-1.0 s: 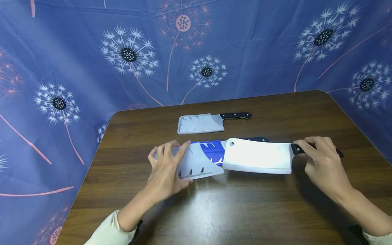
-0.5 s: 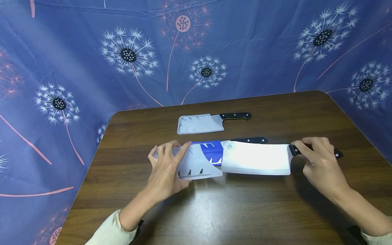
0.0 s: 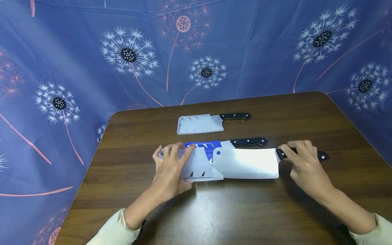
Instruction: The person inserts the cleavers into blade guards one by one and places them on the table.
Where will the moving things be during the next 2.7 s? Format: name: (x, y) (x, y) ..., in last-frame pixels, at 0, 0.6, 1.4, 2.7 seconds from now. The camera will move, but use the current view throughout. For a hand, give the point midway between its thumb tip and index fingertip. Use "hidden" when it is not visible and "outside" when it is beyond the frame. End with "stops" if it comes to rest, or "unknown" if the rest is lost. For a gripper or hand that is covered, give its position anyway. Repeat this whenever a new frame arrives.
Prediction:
large steel cleaver with black handle: (262, 162) (254, 161) (229, 168) (229, 185)
translucent white blade guard: (191, 165) (190, 166) (208, 171) (211, 189)
left hand: (196, 167) (198, 168) (218, 171) (220, 190)
right hand: (293, 154) (284, 153) (255, 160) (248, 178)

